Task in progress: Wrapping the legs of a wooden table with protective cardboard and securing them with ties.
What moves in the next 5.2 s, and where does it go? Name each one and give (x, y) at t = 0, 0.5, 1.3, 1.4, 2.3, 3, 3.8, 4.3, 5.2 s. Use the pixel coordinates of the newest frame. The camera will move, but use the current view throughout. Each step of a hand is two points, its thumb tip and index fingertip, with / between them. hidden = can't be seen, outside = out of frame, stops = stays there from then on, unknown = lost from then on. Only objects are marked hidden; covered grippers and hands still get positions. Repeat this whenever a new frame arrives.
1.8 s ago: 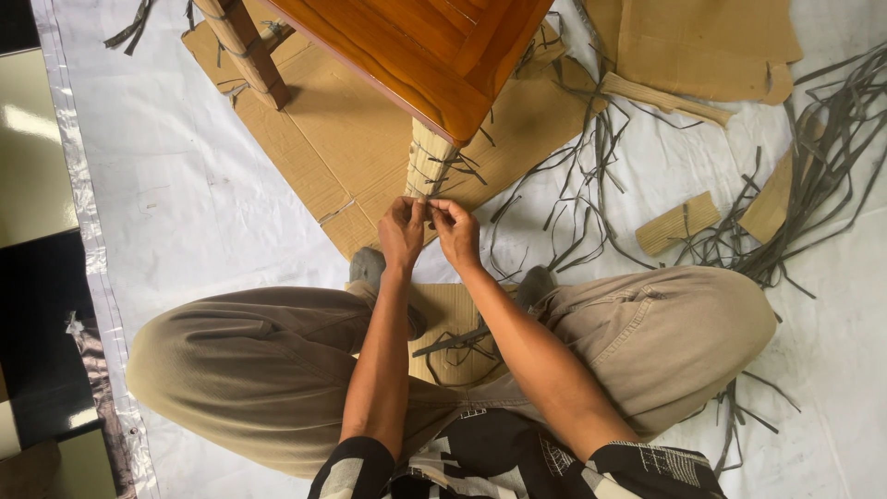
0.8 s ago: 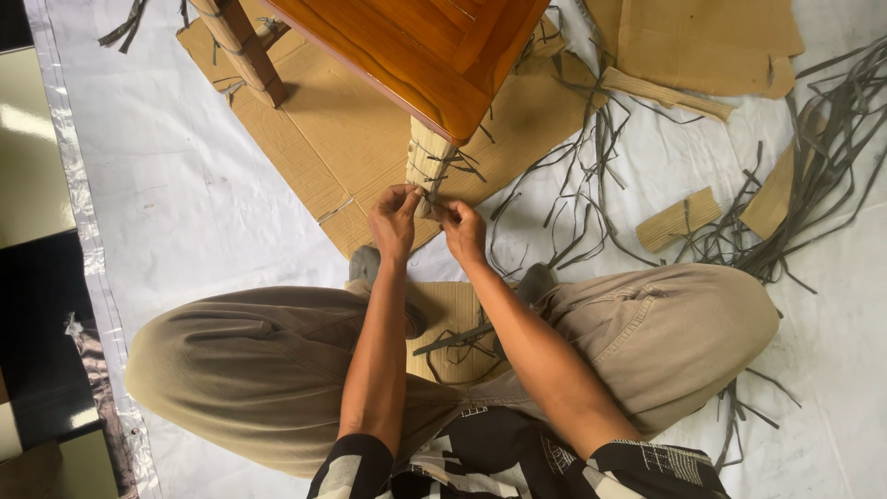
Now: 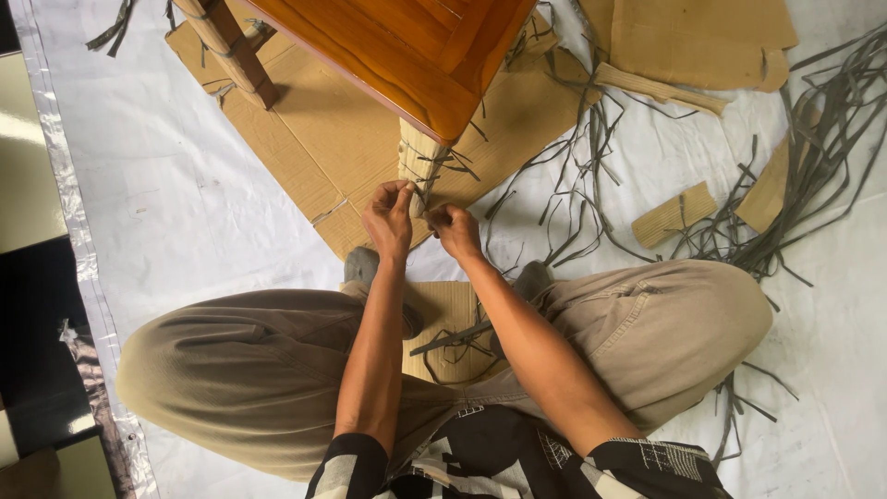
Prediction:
black plastic tie: hidden hidden hidden hidden hidden hidden (529, 245) (505, 224) (459, 244)
left hand: (411, 187)/(408, 186) (420, 192)/(417, 189) (417, 213)/(417, 211) (430, 224)/(430, 224) (496, 261)/(492, 258) (501, 237)/(505, 216) (518, 278)/(523, 275) (505, 215)/(507, 216) (452, 222)/(450, 225)
right hand: (428, 217)/(427, 220) (430, 219)/(426, 224) (447, 247)/(446, 244) (456, 249)/(458, 245) (517, 256)/(542, 245) (511, 264)/(508, 248) (541, 217)/(533, 216) (512, 228)/(510, 231) (467, 261)/(462, 254)

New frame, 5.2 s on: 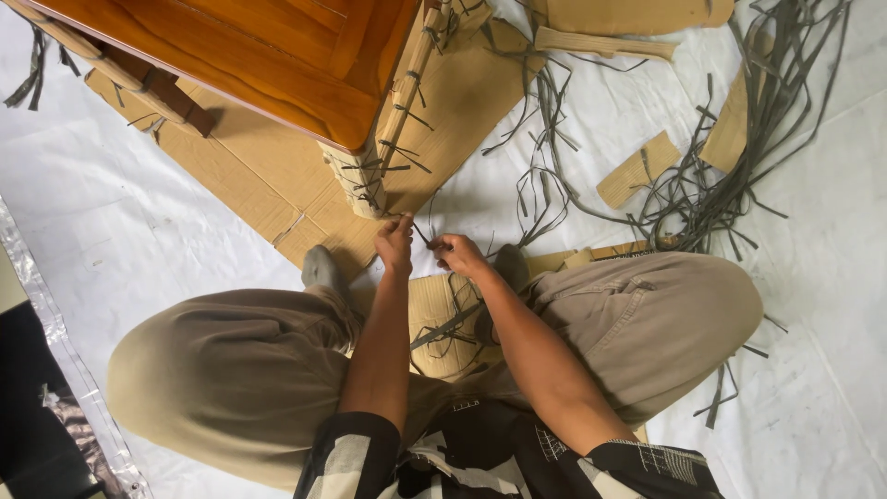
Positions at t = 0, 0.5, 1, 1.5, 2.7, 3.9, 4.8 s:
black plastic tie: (423, 236) (438, 235) (394, 208) (389, 209) (391, 216) (395, 244) (386, 238)
left hand: (410, 215)/(410, 218) (363, 226)/(357, 221) (347, 178)/(358, 181) (344, 173)/(362, 180) (358, 245)/(356, 249) (404, 251)/(401, 252) (396, 259)/(395, 252)
right hand: (434, 251)/(429, 245) (444, 213)/(443, 215) (392, 196)/(395, 197) (385, 200)/(387, 201) (412, 236)/(413, 232) (406, 267)/(400, 262) (389, 247)/(375, 242)

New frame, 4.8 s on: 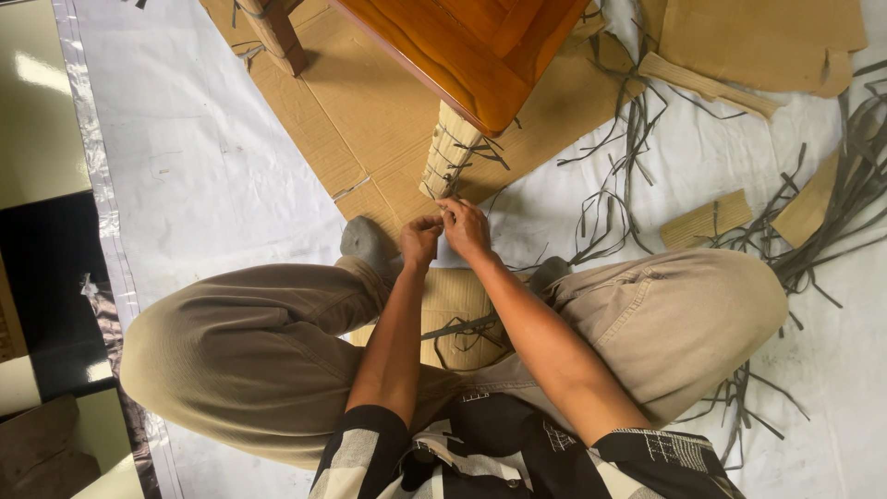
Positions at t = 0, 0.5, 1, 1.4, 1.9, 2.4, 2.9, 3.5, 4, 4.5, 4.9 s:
left hand: (442, 229)/(442, 221) (435, 214)/(436, 213) (438, 208)/(435, 219) (432, 197)/(438, 205) (432, 197)/(439, 210) (441, 219)/(439, 212) (421, 204)/(415, 207) (416, 197)/(411, 203) (450, 210)/(448, 213) (451, 211)/(447, 213) (449, 219)/(440, 214)
right hand: (446, 213)/(433, 205) (452, 221)/(435, 206) (448, 219)/(444, 214) (450, 215)/(448, 214) (447, 217)/(444, 210) (454, 218)/(451, 210) (466, 204)/(465, 201) (470, 197)/(475, 197) (451, 225)/(450, 222) (443, 205)/(447, 204) (445, 205)/(442, 201)

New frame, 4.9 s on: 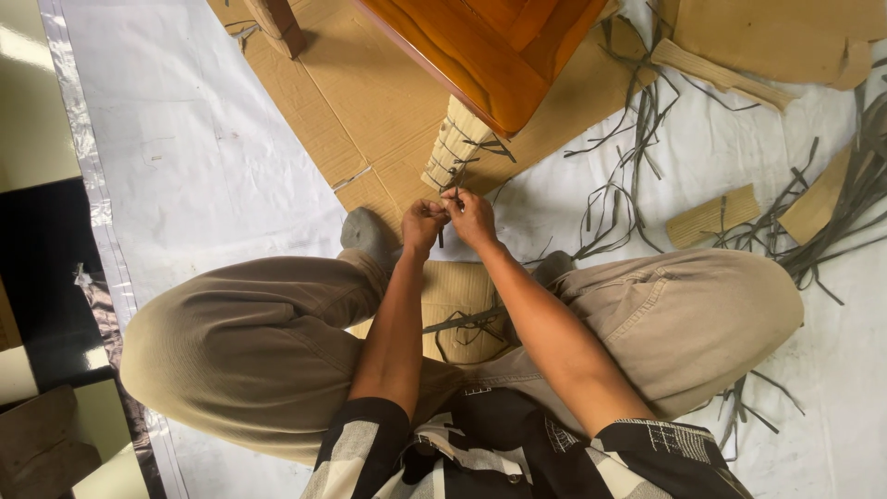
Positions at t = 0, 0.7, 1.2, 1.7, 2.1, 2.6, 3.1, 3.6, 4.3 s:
black plastic tie: (445, 205) (442, 197) (440, 193) (444, 196) (440, 196) (438, 192) (442, 192) (444, 189) (443, 181)
left hand: (449, 215)/(440, 209) (420, 190)/(435, 195) (437, 195)/(437, 198) (438, 196)/(438, 197) (443, 203)/(439, 192) (435, 197)/(434, 196) (435, 193)/(434, 196) (441, 195)/(439, 197) (437, 201)/(434, 204)
right hand: (446, 202)/(443, 198) (447, 200)/(446, 197) (444, 202)/(450, 201) (449, 203)/(442, 197) (449, 202)/(441, 198) (449, 201)/(451, 202) (447, 193)/(448, 197) (451, 182)/(449, 190) (471, 176)/(469, 178)

